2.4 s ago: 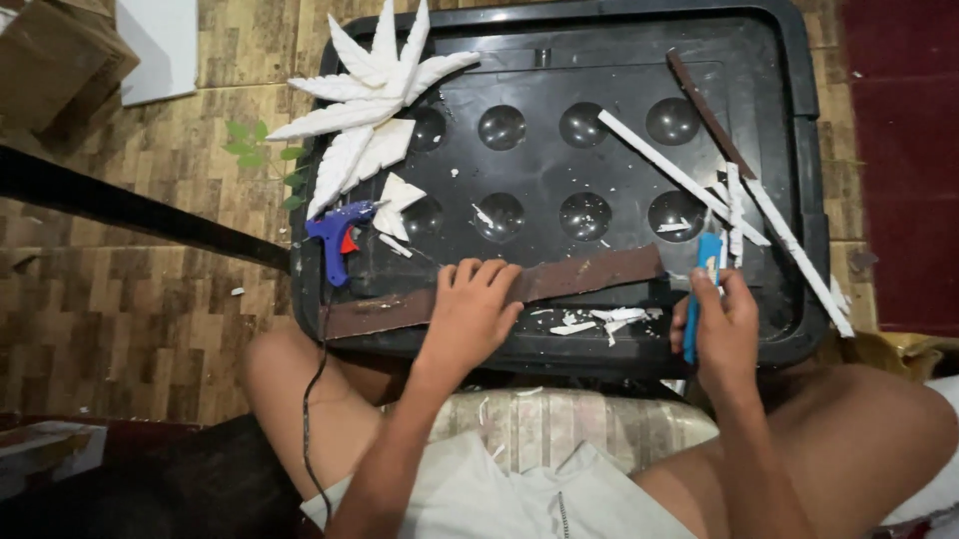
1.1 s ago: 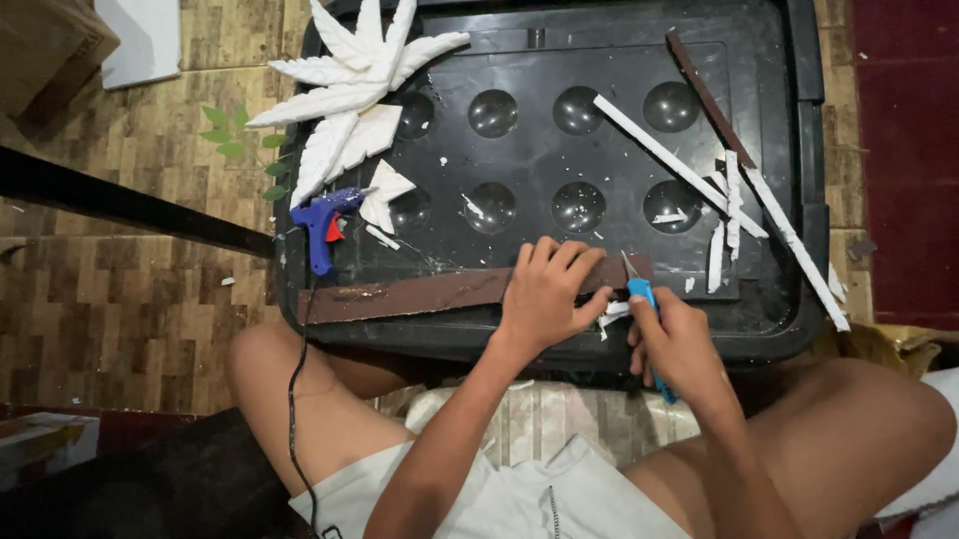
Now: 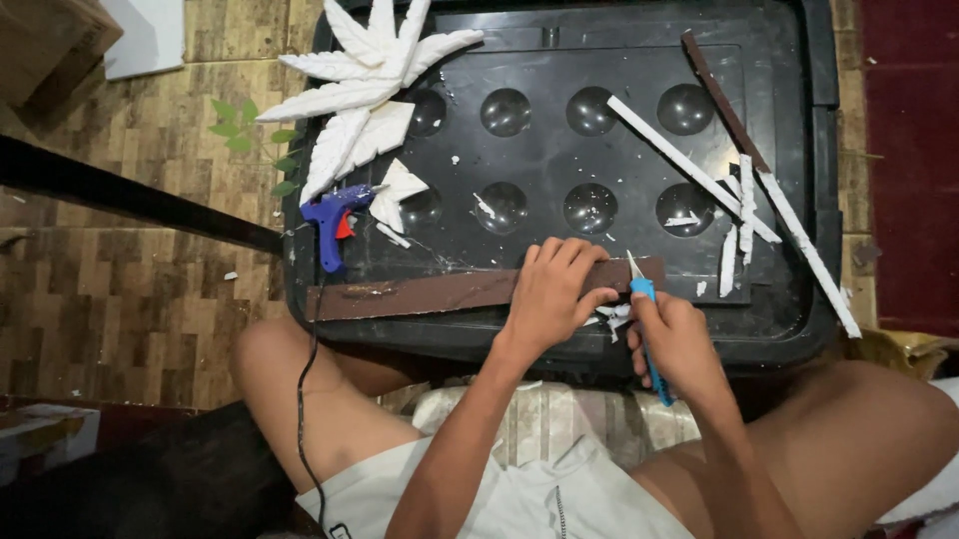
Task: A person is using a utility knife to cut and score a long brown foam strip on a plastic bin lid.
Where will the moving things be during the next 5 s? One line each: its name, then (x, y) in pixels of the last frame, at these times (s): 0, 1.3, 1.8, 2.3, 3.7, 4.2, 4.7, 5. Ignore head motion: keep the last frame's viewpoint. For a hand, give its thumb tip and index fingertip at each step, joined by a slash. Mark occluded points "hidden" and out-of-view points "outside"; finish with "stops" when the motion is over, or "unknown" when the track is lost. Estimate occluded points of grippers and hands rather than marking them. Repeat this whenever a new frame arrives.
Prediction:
blue utility knife: (647, 314) (648, 325) (647, 331) (647, 336) (662, 321) (629, 316) (626, 313) (623, 309)
right hand: (637, 298)/(628, 333) (636, 314)/(631, 347) (638, 320)/(631, 353) (636, 324)/(632, 361) (662, 339)/(658, 337) (624, 328)/(637, 309) (618, 324)/(629, 310) (616, 319)/(626, 308)

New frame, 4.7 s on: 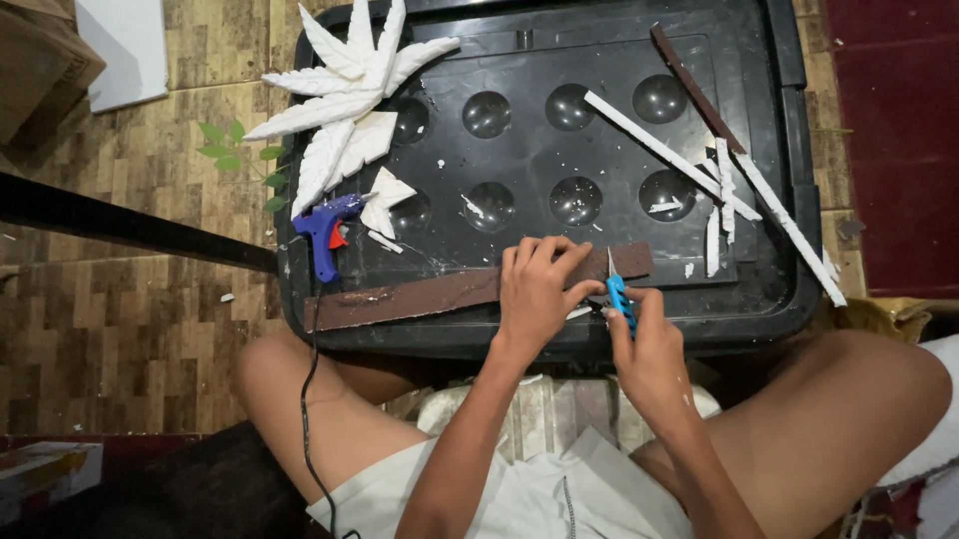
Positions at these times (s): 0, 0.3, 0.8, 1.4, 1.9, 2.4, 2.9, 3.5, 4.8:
blue utility knife: (620, 301) (617, 297) (616, 290) (612, 288) (613, 289) (614, 294) (617, 301) (622, 309) (641, 307)
right hand: (613, 312)/(623, 298) (611, 307)/(620, 296) (609, 304)/(619, 295) (609, 303)/(616, 296) (612, 305)/(619, 298) (613, 312)/(618, 305) (617, 318)/(620, 311) (621, 327)/(626, 318) (645, 298)/(636, 290)

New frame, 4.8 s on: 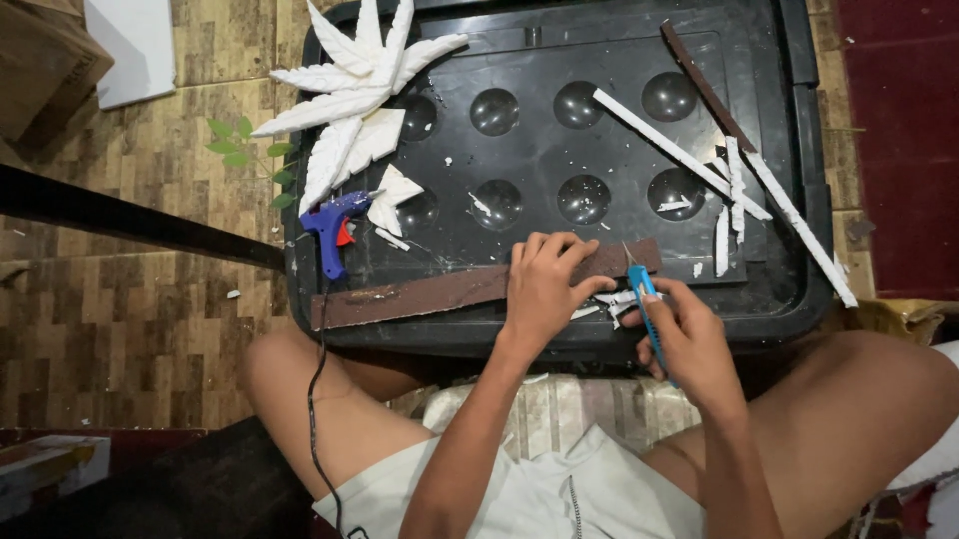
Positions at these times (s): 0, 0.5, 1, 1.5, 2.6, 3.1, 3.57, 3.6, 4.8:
blue utility knife: (647, 307) (651, 318) (652, 323) (646, 338) (648, 307) (646, 309) (646, 310) (646, 310) (661, 312)
right hand: (652, 298)/(642, 290) (656, 308)/(647, 296) (658, 315)/(647, 305) (653, 329)/(643, 315) (654, 298)/(645, 284) (651, 300)/(641, 287) (649, 299)/(639, 294) (648, 299)/(638, 296) (672, 299)/(665, 282)

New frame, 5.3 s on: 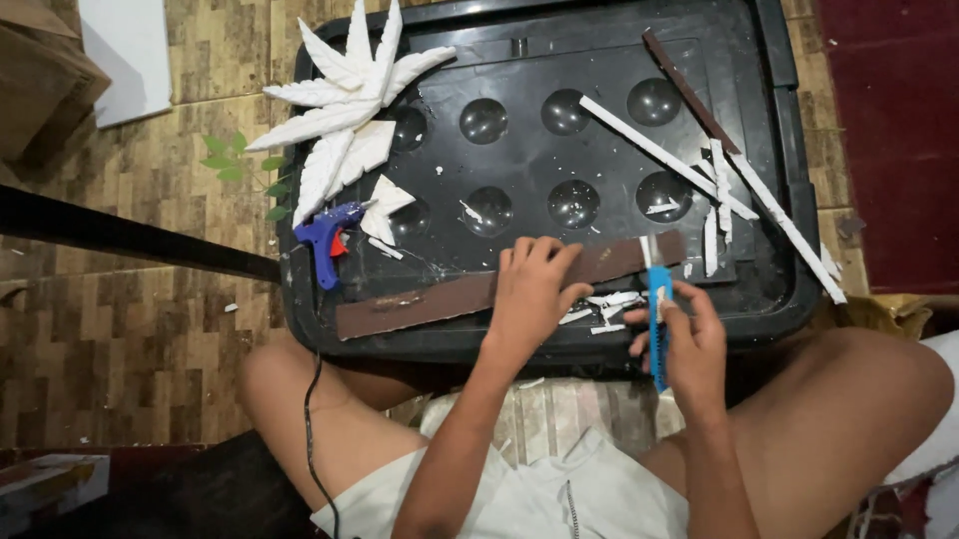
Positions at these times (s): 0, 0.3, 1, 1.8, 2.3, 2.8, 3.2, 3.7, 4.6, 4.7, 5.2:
blue utility knife: (659, 314) (633, 303) (630, 290) (634, 288) (635, 288) (637, 293) (635, 299) (635, 307) (636, 317) (636, 317) (663, 335)
right hand: (668, 302)/(664, 284) (642, 305)/(633, 286) (622, 304)/(633, 271) (628, 300)/(634, 271) (633, 303)/(635, 274) (634, 311)/(634, 280) (632, 314)/(634, 285) (630, 325)/(633, 295) (632, 331)/(635, 298) (632, 333)/(634, 300) (655, 351)/(664, 313)

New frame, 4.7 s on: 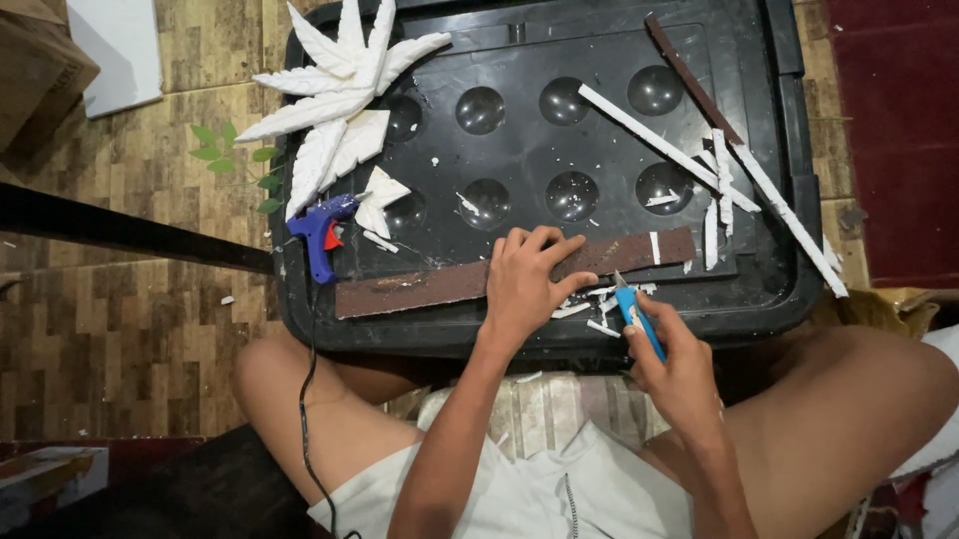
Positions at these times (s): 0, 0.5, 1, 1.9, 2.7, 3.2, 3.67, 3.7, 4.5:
blue utility knife: (637, 317) (664, 336) (624, 299) (614, 298) (606, 285) (610, 292) (612, 295) (613, 295) (615, 303)
right hand: (632, 334)/(635, 300) (656, 352)/(665, 314) (621, 329)/(622, 282) (610, 326)/(613, 283) (600, 307)/(603, 268) (607, 310)/(608, 271) (610, 319)/(612, 280) (610, 320)/(612, 281) (614, 332)/(620, 292)

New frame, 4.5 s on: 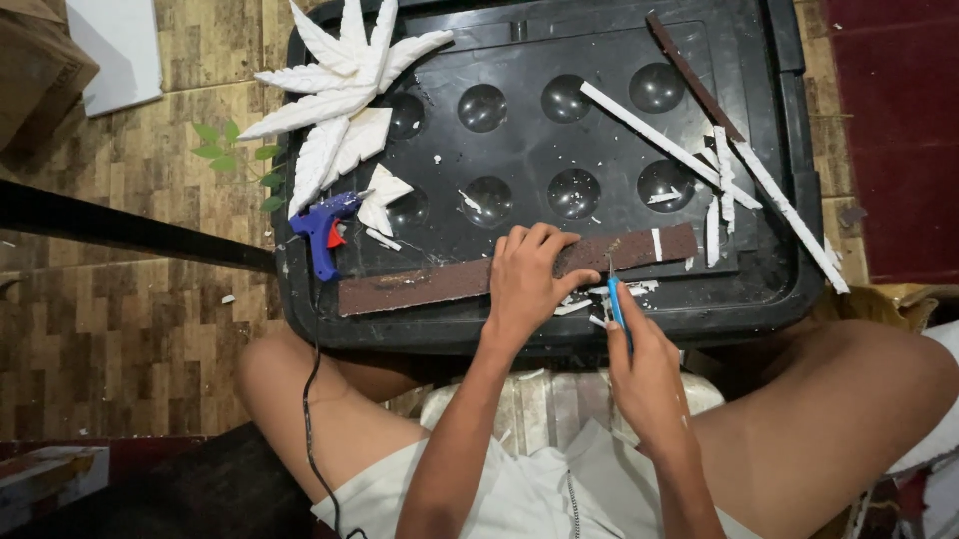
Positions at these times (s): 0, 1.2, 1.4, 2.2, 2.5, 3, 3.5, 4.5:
blue utility knife: (616, 301) (640, 274) (635, 276) (641, 283) (644, 289) (647, 292) (656, 298) (659, 318)
right hand: (615, 330)/(621, 290) (656, 285)/(644, 258) (652, 288)/(640, 262) (660, 295)/(647, 267) (663, 296)/(650, 269) (666, 297)/(651, 269) (673, 301)/(658, 274) (676, 323)/(661, 293)

